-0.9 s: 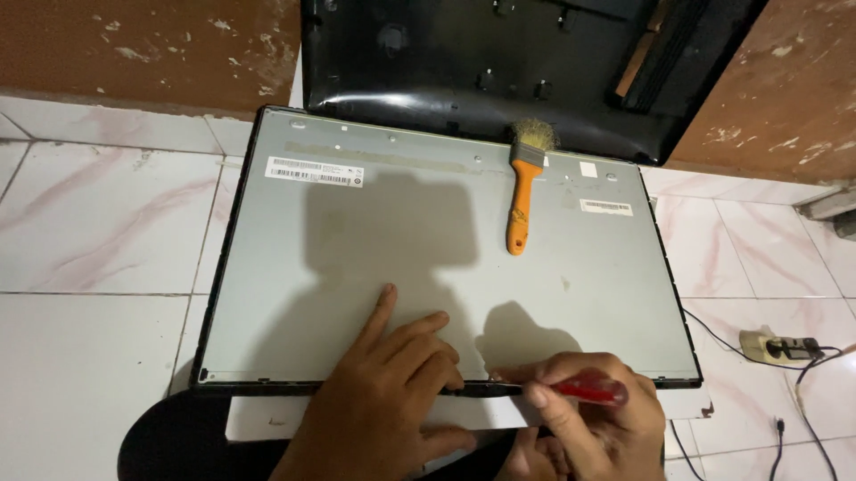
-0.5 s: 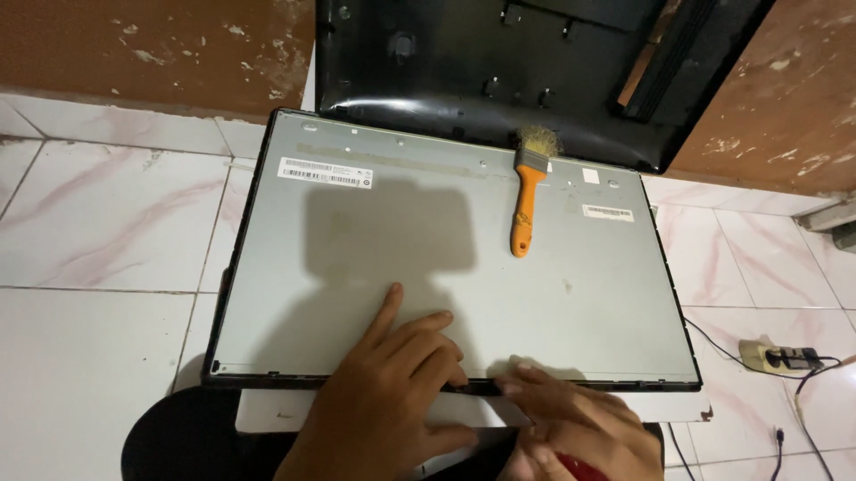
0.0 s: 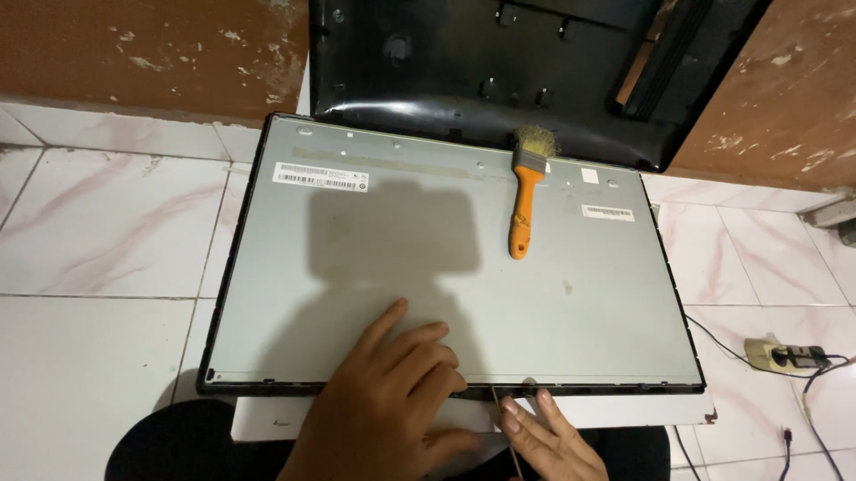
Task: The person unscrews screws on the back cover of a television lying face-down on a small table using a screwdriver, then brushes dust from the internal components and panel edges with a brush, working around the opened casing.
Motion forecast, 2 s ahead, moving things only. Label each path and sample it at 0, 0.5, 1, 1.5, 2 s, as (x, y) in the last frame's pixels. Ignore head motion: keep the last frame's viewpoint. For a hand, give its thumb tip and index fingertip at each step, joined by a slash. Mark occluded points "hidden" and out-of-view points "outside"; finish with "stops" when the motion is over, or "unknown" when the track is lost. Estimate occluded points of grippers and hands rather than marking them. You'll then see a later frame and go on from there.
red-handled screwdriver: (515, 461) (661, 468) (662, 406) (649, 434) (582, 460)
left hand: (483, 439)/(456, 397) (475, 420)/(461, 393) (467, 408)/(460, 390) stops
right hand: (509, 458)/(505, 423) (622, 445)/(642, 432) (624, 398)/(646, 398) (612, 413)/(640, 415) (582, 448)/(574, 413)

